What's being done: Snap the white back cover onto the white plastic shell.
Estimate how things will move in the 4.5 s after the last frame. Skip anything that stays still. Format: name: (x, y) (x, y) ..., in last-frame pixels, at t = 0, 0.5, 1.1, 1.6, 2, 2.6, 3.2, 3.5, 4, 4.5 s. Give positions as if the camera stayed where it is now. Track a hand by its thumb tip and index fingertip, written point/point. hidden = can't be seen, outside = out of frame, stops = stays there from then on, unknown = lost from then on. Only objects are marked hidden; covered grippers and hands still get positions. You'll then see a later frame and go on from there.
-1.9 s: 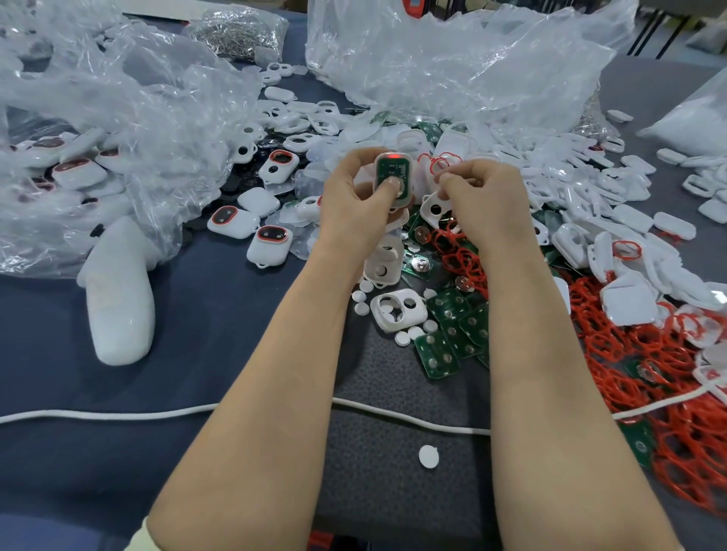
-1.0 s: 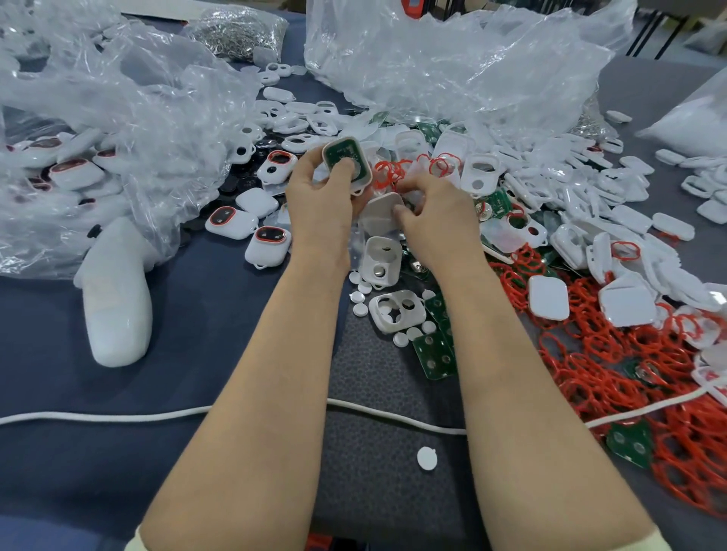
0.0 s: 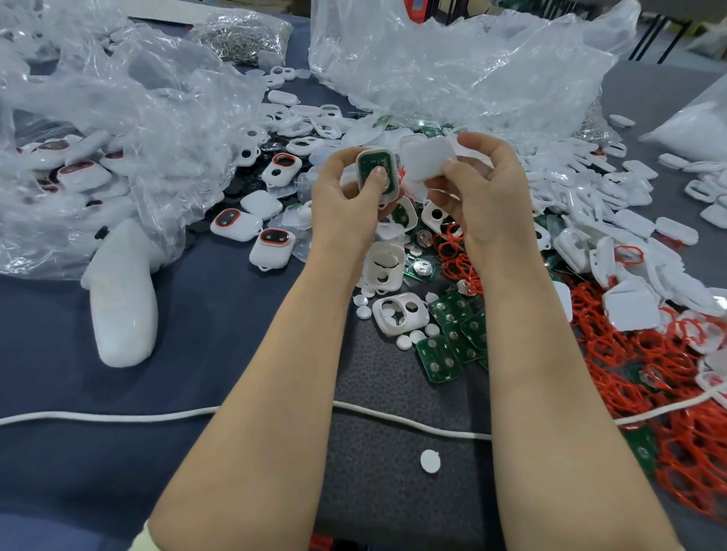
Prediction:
white shell with green circuit board: (378, 176) (380, 179) (387, 181) (382, 179) (392, 185) (405, 191) (402, 189) (400, 188) (409, 195) (406, 193)
white back cover: (428, 158) (424, 162) (418, 158) (423, 157) (422, 171) (410, 188) (404, 186) (401, 186) (412, 192) (407, 190)
left hand: (380, 175)/(373, 156) (382, 175)/(378, 162) (372, 174)/(385, 164) (369, 175)/(379, 163) (366, 168)/(393, 167) (387, 182)/(413, 171) (384, 183)/(407, 170) (394, 178)/(399, 170) (406, 184)/(415, 169) (404, 178)/(409, 175)
right hand: (447, 166)/(456, 140) (440, 168)/(439, 144) (428, 167)/(437, 163) (434, 169)/(442, 155) (441, 171)/(433, 148) (426, 172)/(422, 165) (421, 166)/(415, 158) (415, 168)/(412, 163) (422, 178)/(429, 172) (414, 175)/(412, 171)

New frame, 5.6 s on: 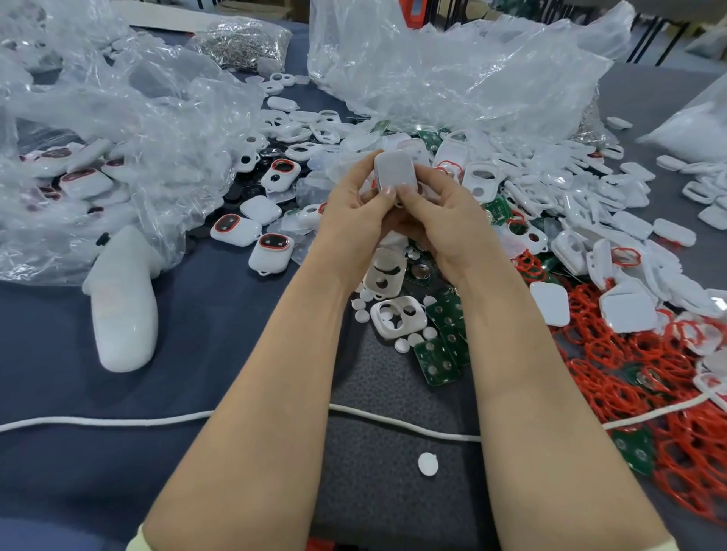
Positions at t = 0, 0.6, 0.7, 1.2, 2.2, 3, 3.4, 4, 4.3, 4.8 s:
white shell with green circuit board: (395, 176) (392, 179) (399, 176) (404, 173) (396, 181) (396, 182) (389, 176) (399, 177) (411, 177) (402, 177)
left hand: (390, 193)/(385, 161) (386, 189)/(379, 172) (392, 186)/(387, 167) (392, 184)/(402, 156) (389, 174)/(388, 165) (387, 178)/(385, 175) (385, 182)/(375, 184) (397, 185)/(395, 187) (405, 189)/(399, 188) (397, 187)/(396, 186)
right hand: (392, 188)/(390, 166) (407, 181)/(387, 176) (406, 183)/(389, 176) (399, 174)/(402, 160) (392, 196)/(400, 187) (426, 171)/(413, 168) (416, 172)/(402, 171) (409, 175)/(404, 159) (408, 173)/(408, 170) (400, 177)/(396, 169)

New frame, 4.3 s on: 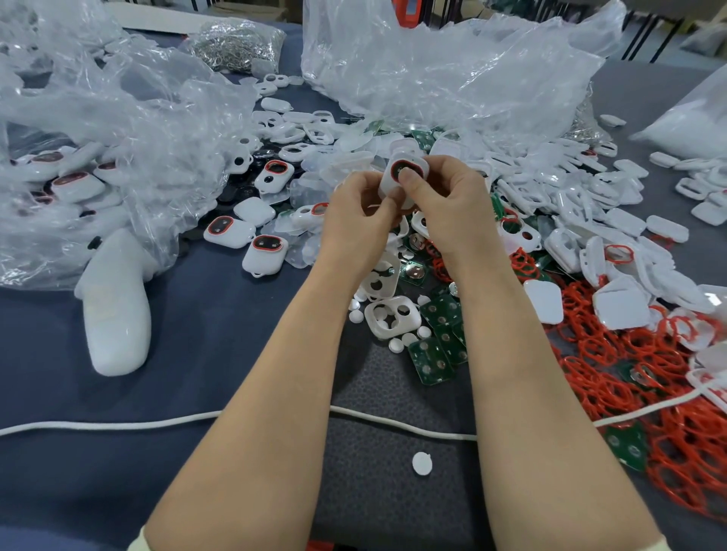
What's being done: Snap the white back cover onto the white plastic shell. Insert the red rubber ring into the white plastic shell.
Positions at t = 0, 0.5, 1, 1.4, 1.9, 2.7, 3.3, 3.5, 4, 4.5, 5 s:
white shell with green circuit board: (403, 177) (394, 177) (396, 178) (396, 174) (108, 119) (70, 158) stops
white shell with holes: hidden hidden hidden hidden hidden hidden (307, 116) (376, 148) (401, 185) (399, 168) (394, 168)
left hand: (397, 189)/(391, 189) (389, 187)/(388, 186) (393, 189)/(393, 188) (390, 183)/(387, 183) (28, 95)/(41, 91) (193, 149)/(198, 153) (243, 124)/(270, 150) (351, 140)/(385, 173) (391, 178)/(396, 187) (392, 177)/(395, 179) (391, 178)/(401, 185)
right hand: (400, 173)/(400, 171) (392, 177)/(387, 169) (396, 178)/(390, 169) (399, 169)/(392, 159) (78, 118)/(109, 118) (255, 171)/(237, 154) (324, 108)/(332, 98) (399, 144)/(389, 131) (448, 216)/(446, 211) (423, 174)/(427, 176) (406, 180)/(412, 176)

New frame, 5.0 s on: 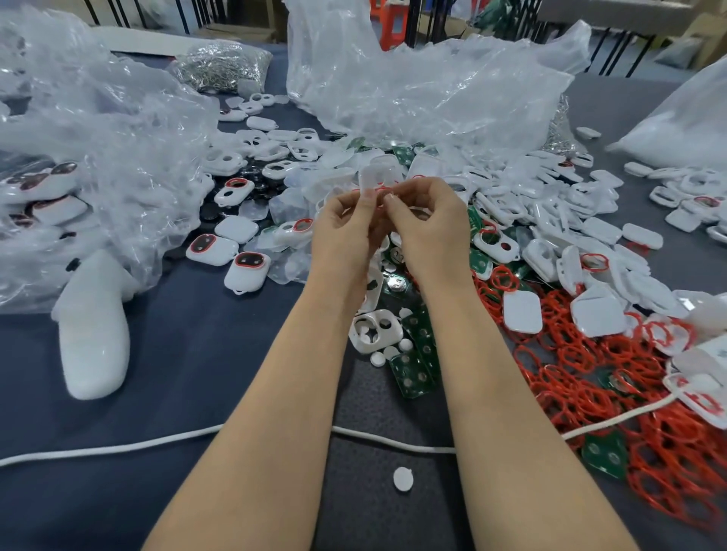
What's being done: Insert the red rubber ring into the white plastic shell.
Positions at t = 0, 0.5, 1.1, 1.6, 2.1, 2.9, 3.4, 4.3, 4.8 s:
white shell with holes: (373, 184) (392, 190) (405, 194) (408, 202) (390, 191) (387, 193) (388, 192) (386, 194) (390, 188)
red rubber ring: (383, 191) (400, 201) (413, 203) (415, 213) (393, 198) (391, 205) (396, 203) (388, 204) (395, 201)
left hand: (370, 194)/(381, 200) (388, 199)/(391, 202) (405, 194)/(402, 203) (410, 208)/(404, 215) (377, 195)/(394, 200) (374, 199)/(382, 201) (389, 197)/(390, 203) (375, 201)/(389, 205) (385, 193)/(387, 197)
right hand: (385, 196)/(390, 191) (402, 199)/(408, 203) (411, 204)/(411, 208) (410, 219)/(409, 221) (403, 196)/(393, 199) (399, 201)/(398, 207) (400, 196)/(399, 205) (397, 201)/(383, 206) (398, 186)/(391, 198)

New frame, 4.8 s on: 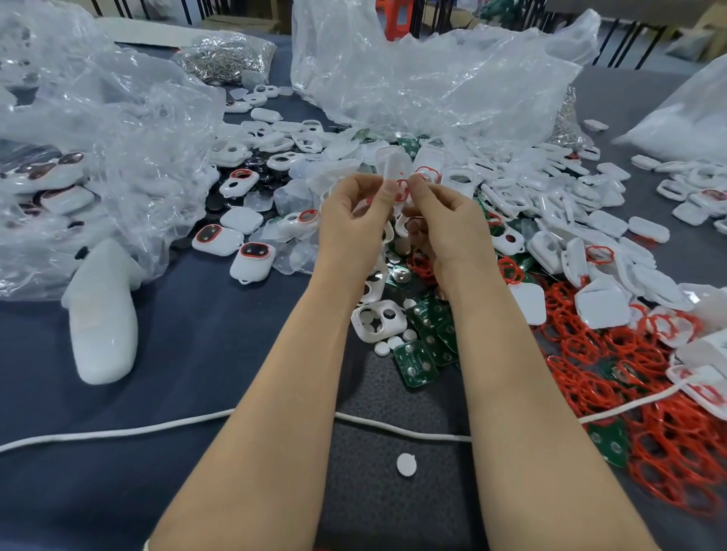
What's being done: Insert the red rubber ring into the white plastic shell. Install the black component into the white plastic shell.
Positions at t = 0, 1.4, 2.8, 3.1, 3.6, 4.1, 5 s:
white shell with holes: (396, 178) (134, 156) (389, 204) (402, 206) (388, 194) (406, 198) (396, 176)
red rubber ring: (401, 191) (141, 149) hidden hidden hidden hidden hidden
left hand: (391, 183)/(394, 187) (142, 148)/(119, 143) (380, 206)/(386, 193) (395, 206)/(401, 191) (374, 193)/(386, 190) (391, 206)/(407, 174) (398, 177)/(403, 181)
right hand: (405, 176)/(397, 189) (208, 198)/(211, 193) (404, 191)/(409, 190) (403, 195)/(408, 190) (394, 188)/(395, 184) (418, 184)/(402, 184) (399, 175)/(392, 183)

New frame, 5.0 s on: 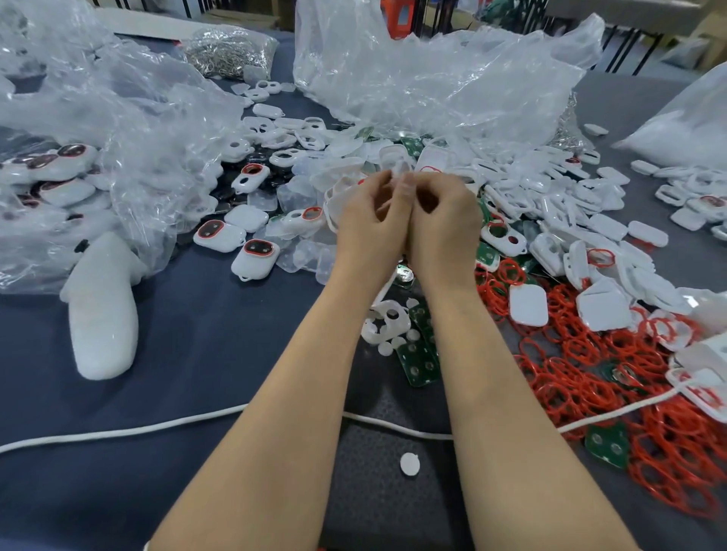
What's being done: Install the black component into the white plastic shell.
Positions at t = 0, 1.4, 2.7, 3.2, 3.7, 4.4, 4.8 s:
white shell with holes: (400, 175) (327, 186) (374, 204) (374, 196) (381, 196) (391, 193) (392, 191)
black oval component: hidden (324, 180) (374, 197) (372, 190) (379, 189) (388, 187) (392, 184)
left hand: (403, 176)/(407, 181) (321, 182)/(315, 177) (363, 195)/(367, 195) (373, 205)/(367, 186) (384, 204)/(383, 182) (383, 214)/(384, 186) (384, 211)/(385, 188)
right hand: (403, 174)/(395, 182) (354, 289)/(362, 292) (399, 200)/(398, 192) (402, 189)/(412, 184) (396, 198)/(392, 195) (392, 199)/(412, 193) (391, 194)/(404, 196)

